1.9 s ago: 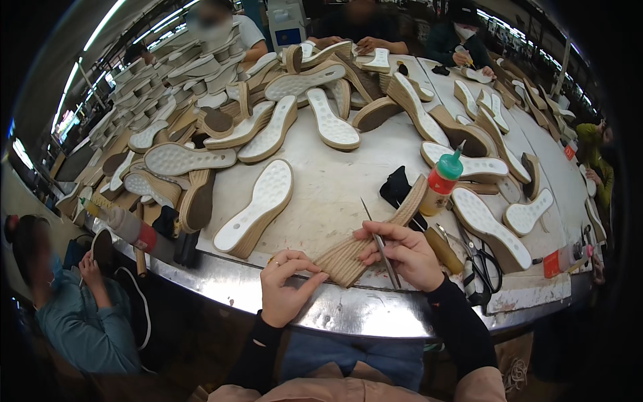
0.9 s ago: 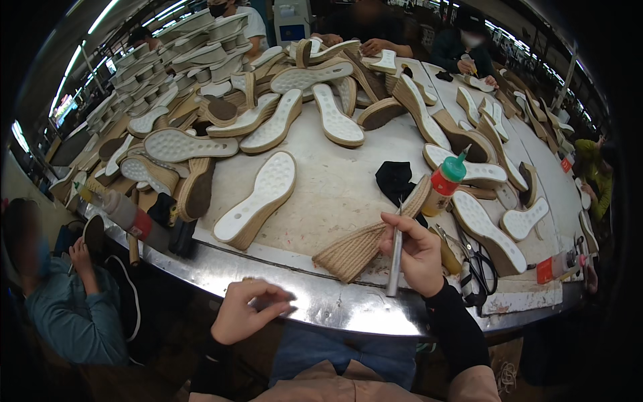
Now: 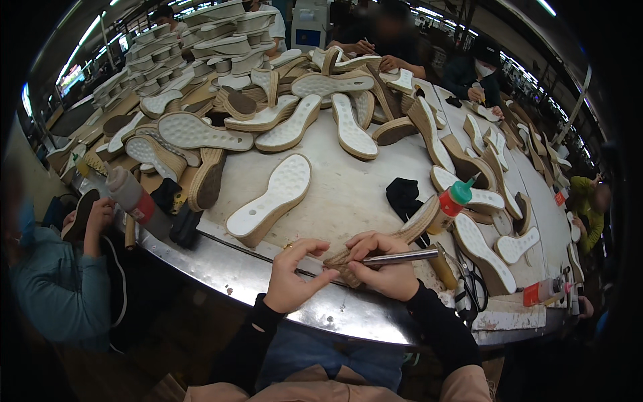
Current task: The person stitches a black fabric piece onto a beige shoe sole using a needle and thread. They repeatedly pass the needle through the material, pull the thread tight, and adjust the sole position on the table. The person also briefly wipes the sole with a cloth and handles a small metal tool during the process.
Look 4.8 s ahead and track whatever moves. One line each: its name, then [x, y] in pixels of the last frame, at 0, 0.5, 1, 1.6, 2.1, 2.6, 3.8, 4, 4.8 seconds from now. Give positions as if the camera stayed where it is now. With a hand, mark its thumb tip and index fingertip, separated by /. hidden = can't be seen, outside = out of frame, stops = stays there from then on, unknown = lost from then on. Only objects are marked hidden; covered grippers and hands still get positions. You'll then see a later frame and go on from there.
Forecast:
steel-handled awl: [390, 259] [385, 247] [370, 222] [434, 223] [454, 233] [438, 235] [430, 235] [428, 237] [432, 244]
left hand: [332, 267]/[325, 249] [338, 275]/[335, 258] [337, 273]/[331, 259] [329, 256]/[327, 255] [353, 246]/[348, 240] [370, 243]/[369, 231] [373, 240]/[382, 237] stops
right hand: [351, 266]/[359, 258] [349, 265]/[359, 252] [342, 253]/[354, 235] [401, 236]/[415, 221] [420, 232]/[436, 224] [407, 236]/[423, 226] [395, 242]/[413, 230] [394, 242]/[412, 232] [396, 246]/[416, 238]

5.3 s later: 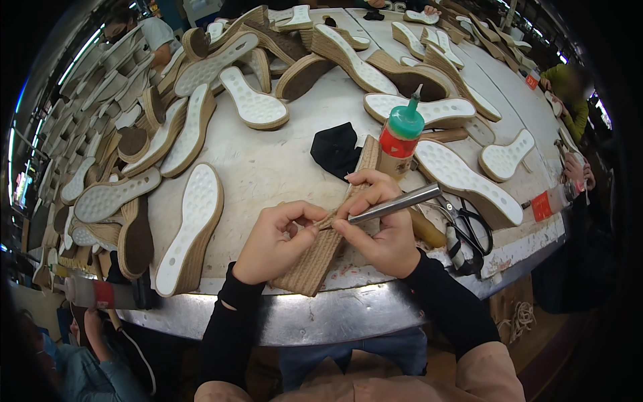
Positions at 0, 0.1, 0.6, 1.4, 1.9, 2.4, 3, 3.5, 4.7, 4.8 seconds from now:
steel-handled awl: [386, 207] [386, 204] [388, 204] [401, 200] [400, 199] [401, 202] [399, 208] [413, 191] [403, 205] [402, 205]
left hand: [315, 230]/[323, 221] [314, 231]/[322, 221] [313, 234]/[323, 221] [328, 239]/[332, 217] [325, 236]/[334, 216] [326, 236]/[334, 217] [326, 238]/[334, 219] [327, 233]/[331, 218] [337, 249]/[332, 205] [338, 247]/[332, 203]
right hand: [338, 226]/[352, 214] [343, 223]/[357, 210] [343, 224]/[359, 211] [354, 221]/[371, 207] [352, 222]/[371, 206] [353, 222]/[373, 208] [353, 221]/[369, 214] [366, 221]/[376, 209] [355, 231]/[367, 220] [355, 229]/[367, 218]

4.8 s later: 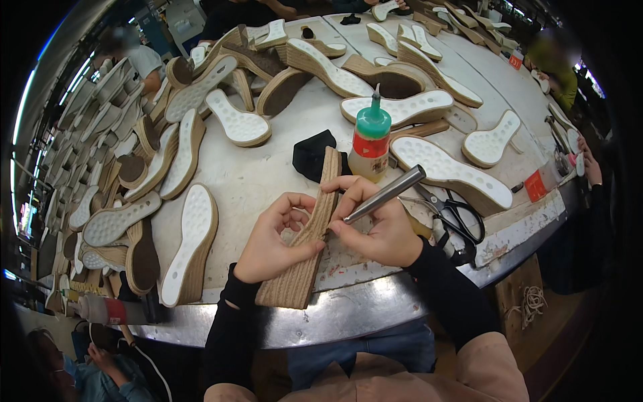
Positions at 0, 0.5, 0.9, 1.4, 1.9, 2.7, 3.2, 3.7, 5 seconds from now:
steel-handled awl: [378, 199] [375, 192] [375, 190] [375, 182] [369, 186] [369, 182] [381, 170] [377, 178] [372, 178]
right hand: [334, 227]/[344, 214] [335, 224]/[343, 213] [335, 225]/[343, 213] [340, 221]/[346, 205] [334, 223]/[340, 208] [334, 224]/[344, 203] [344, 210]/[354, 184] [342, 217]/[349, 195] [338, 213]/[347, 193]

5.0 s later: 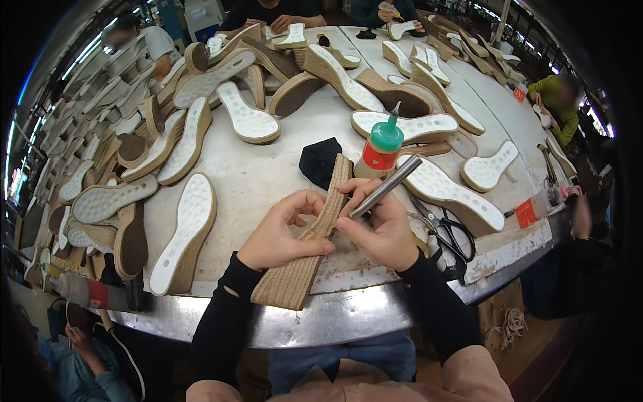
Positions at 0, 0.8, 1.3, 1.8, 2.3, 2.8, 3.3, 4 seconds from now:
steel-handled awl: [379, 193] [383, 195] [384, 194] [394, 190] [387, 204] [407, 205] [382, 234] [386, 180]
left hand: [332, 249]/[323, 217] [320, 241]/[323, 213] [320, 240]/[319, 218] [325, 245]/[325, 212] [329, 249]/[326, 212] [328, 249]/[322, 214] [313, 251]/[312, 229] [305, 233]/[298, 227]
right hand: [342, 223]/[353, 204] [342, 224]/[352, 205] [342, 224]/[350, 208] [348, 218]/[364, 199] [346, 225]/[363, 211] [366, 214]/[379, 205] [347, 233]/[361, 225] [360, 199]/[368, 184]

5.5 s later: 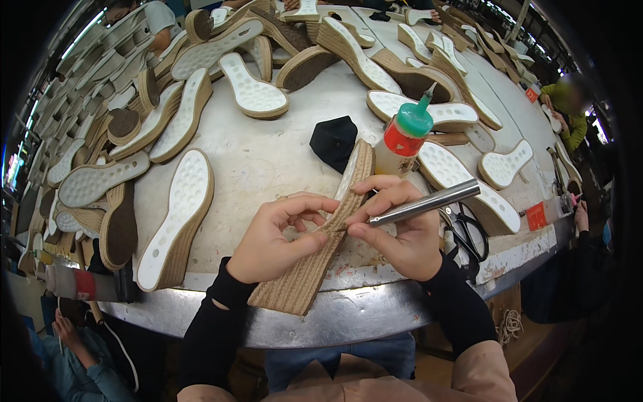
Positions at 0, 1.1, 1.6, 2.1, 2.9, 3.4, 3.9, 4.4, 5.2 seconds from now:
jute-wrapped beige wedge sole: [323, 231] [293, 221] stops
steel-handled awl: [414, 207] [401, 177] [396, 185] [390, 195] stops
black cloth: [334, 141] [334, 141] [338, 146] [309, 124] [345, 225] [554, 243] [558, 201] [561, 211] [564, 212]
left hand: [323, 238]/[337, 207] [301, 204]/[296, 183] [275, 166]/[281, 166] [271, 172]/[256, 144] [317, 240]/[321, 234] [242, 174]/[238, 159] [253, 175]/[240, 151] [267, 179]/[256, 158] [302, 224]/[297, 208]
right hand: [357, 229]/[371, 212] [421, 210]/[425, 199] [345, 151]/[349, 137] [341, 86]/[325, 84] [364, 204]/[376, 187] [555, 209]/[560, 204] [559, 197]/[559, 188] [561, 198]/[562, 190] [573, 199]/[574, 193]

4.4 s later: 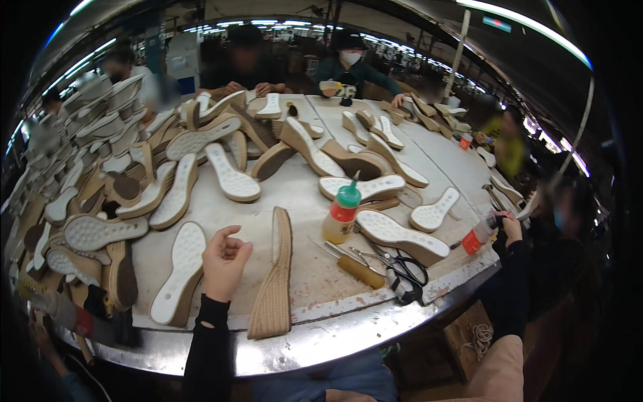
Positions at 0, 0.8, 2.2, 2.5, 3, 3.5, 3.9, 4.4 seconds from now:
black cloth: [499, 229] [504, 229] [293, 270] [295, 270] [294, 270] [294, 270] [293, 269] [303, 269]
left hand: [250, 246]/[241, 231] [279, 276]/[274, 266] [285, 275]/[281, 269] stops
right hand: [499, 219]/[497, 213] [511, 215]/[511, 210] [287, 269]/[293, 262] [287, 270]/[294, 263] [287, 270]/[293, 262] [288, 268]/[293, 262] [288, 268]/[293, 262] [295, 264]/[302, 257]

